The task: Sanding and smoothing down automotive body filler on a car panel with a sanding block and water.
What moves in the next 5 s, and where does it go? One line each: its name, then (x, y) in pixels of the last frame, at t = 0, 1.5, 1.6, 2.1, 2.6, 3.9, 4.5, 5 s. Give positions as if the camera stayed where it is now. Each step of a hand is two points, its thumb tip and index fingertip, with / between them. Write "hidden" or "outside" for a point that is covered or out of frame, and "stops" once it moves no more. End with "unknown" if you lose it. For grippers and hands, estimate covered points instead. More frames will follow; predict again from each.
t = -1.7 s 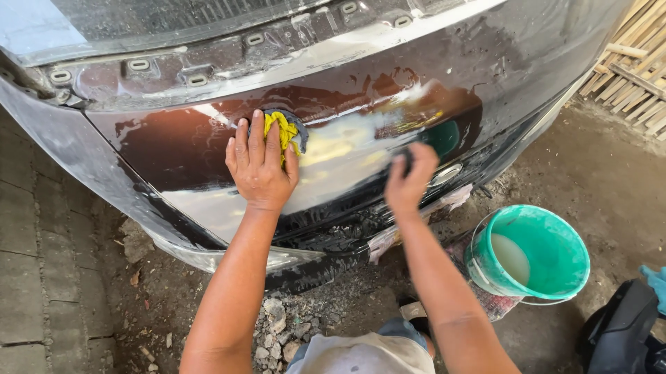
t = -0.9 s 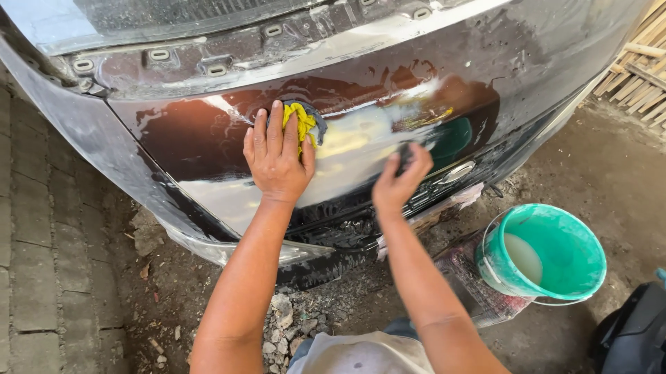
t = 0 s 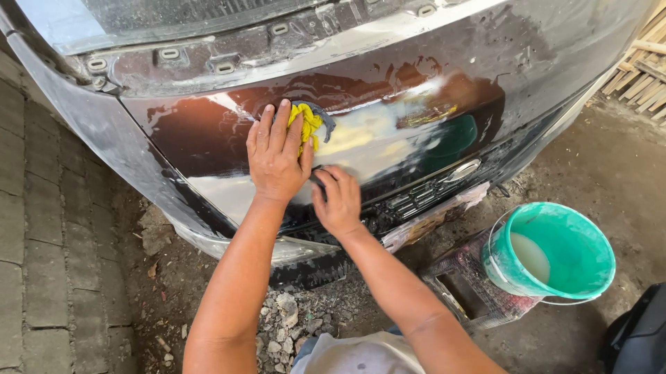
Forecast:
yellow and grey cloth: (306, 126) (352, 175) (387, 155) (480, 189) (484, 208) hidden (508, 207) (513, 213)
small dark sanding block: (319, 180) (423, 183) (430, 186) (485, 202) (503, 221) (483, 219) (473, 222) (476, 215)
left hand: (307, 138)/(298, 113) (355, 190)/(374, 172) (387, 172)/(405, 152) (480, 181)/(484, 176) (483, 191)/(483, 194) (484, 220)/(482, 221) (479, 220)/(476, 222) (476, 217)/(474, 219)
right hand: (323, 181)/(328, 168) (434, 181)/(433, 176) (441, 183)/(441, 179) (497, 201)/(492, 190) (507, 216)/(509, 214) (474, 255)/(473, 256) (510, 204)/(516, 207) (515, 220)/(518, 220)

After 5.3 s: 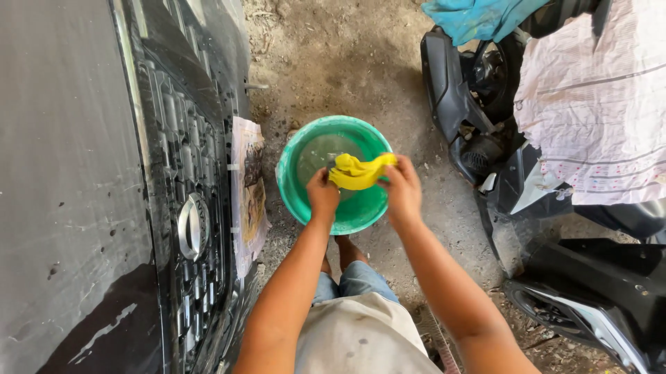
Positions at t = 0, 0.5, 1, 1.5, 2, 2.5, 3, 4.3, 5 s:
yellow and grey cloth: (361, 171) (345, 165) (346, 174) (341, 168) (12, 304) outside outside outside outside
small dark sanding block: (329, 173) (323, 179) (321, 177) (307, 182) (188, 278) outside outside outside outside
left hand: (334, 175)/(336, 170) (329, 177)/(328, 178) (320, 182)/(318, 182) (308, 187)/(308, 188) (196, 282)/(200, 284) outside outside outside outside
right hand: (385, 168)/(381, 158) (340, 166)/(348, 155) (353, 162)/(349, 160) (351, 156)/(348, 154) (37, 306)/outside outside outside outside outside

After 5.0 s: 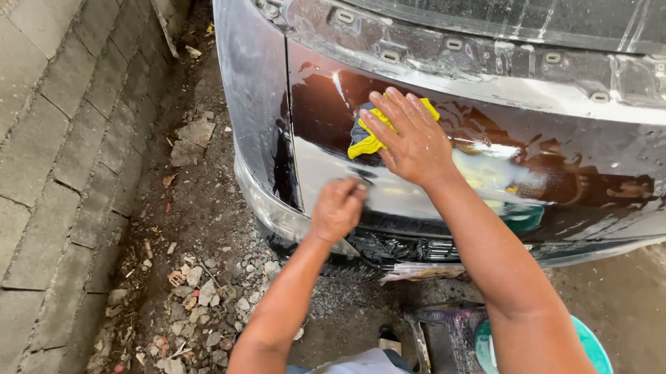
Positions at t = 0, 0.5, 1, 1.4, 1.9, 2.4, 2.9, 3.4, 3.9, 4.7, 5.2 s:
small dark sanding block: (357, 187) (342, 180) (336, 178) (361, 187) (341, 184) (335, 177) (313, 168) (297, 159) (302, 162) (349, 182) (319, 173)
left hand: (351, 188)/(348, 189) (342, 182)/(340, 181) (341, 183)/(339, 177) (355, 187)/(353, 183) (343, 187)/(342, 181) (338, 185)/(337, 177) (323, 178)/(318, 169) (316, 170)/(310, 161) (319, 172)/(313, 165) (353, 189)/(351, 181) (344, 182)/(341, 177)

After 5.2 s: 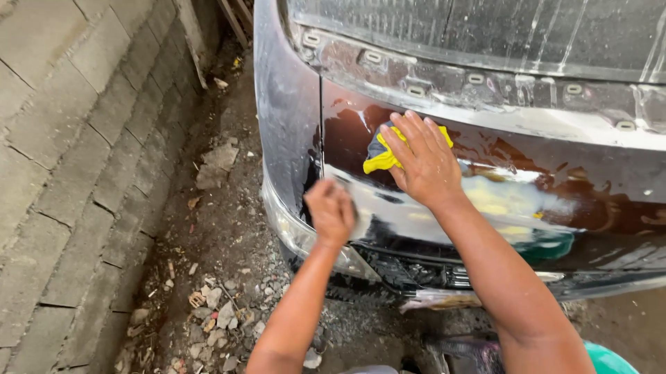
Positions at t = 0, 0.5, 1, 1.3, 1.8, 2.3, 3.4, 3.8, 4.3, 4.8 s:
small dark sanding block: (333, 191) (319, 180) (326, 183) (379, 207) (360, 199) (326, 177) (345, 196) (326, 189) (330, 178) (330, 183)
left hand: (356, 201)/(353, 195) (333, 190)/(328, 184) (345, 194)/(338, 185) (378, 210)/(377, 206) (366, 204)/(363, 196) (341, 190)/(336, 182) (358, 205)/(354, 199) (343, 198)/(337, 191) (340, 189)/(331, 181) (339, 194)/(331, 187)

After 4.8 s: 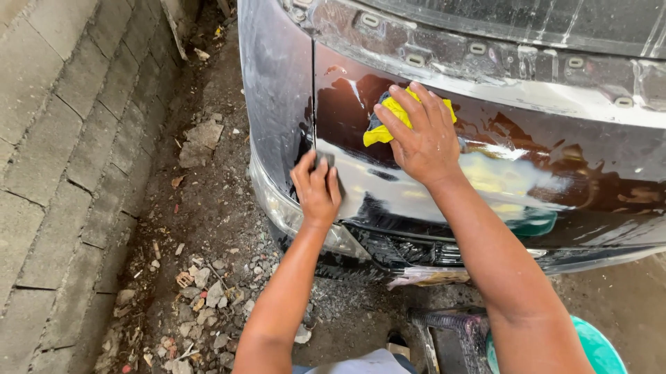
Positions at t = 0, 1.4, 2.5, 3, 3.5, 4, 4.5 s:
small dark sanding block: (324, 161) (325, 159) (329, 167) (328, 163) (324, 153) (345, 178) (377, 186)
left hand: (333, 173)/(325, 165) (336, 170)/(326, 160) (337, 178)/(328, 168) (337, 173)/(328, 164) (337, 165)/(327, 156) (357, 184)/(355, 176) (382, 197)/(384, 187)
right hand: (398, 132)/(377, 106) (396, 131)/(377, 105) (397, 130)/(378, 105) (397, 131)/(378, 105) (390, 136)/(380, 105) (390, 138)/(381, 104) (387, 141)/(381, 106)

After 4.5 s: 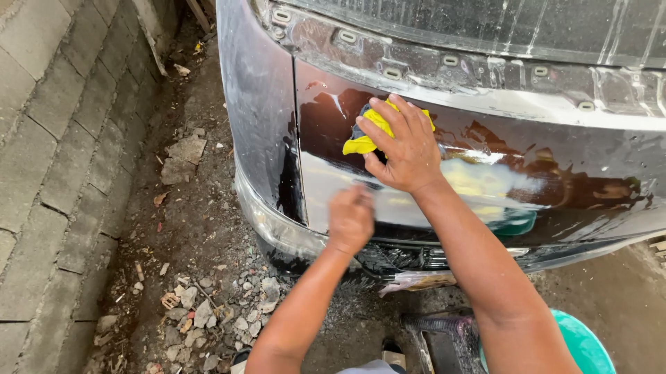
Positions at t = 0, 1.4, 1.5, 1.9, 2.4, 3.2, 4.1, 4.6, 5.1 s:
yellow and grey cloth: (383, 127) (390, 129) (389, 128) (393, 129) (394, 132) (393, 126) (396, 127) stops
small dark sanding block: (361, 194) (324, 189) (373, 205) (308, 177) (314, 175) (319, 216) (340, 201) (365, 204) (349, 191)
left hand: (367, 205)/(368, 195) (336, 195)/(333, 187) (365, 211)/(366, 204) (318, 186)/(310, 178) (320, 187)/(313, 178) (327, 220)/(319, 213) (341, 203)/(335, 194) (353, 205)/(355, 198) (357, 204)/(361, 198)

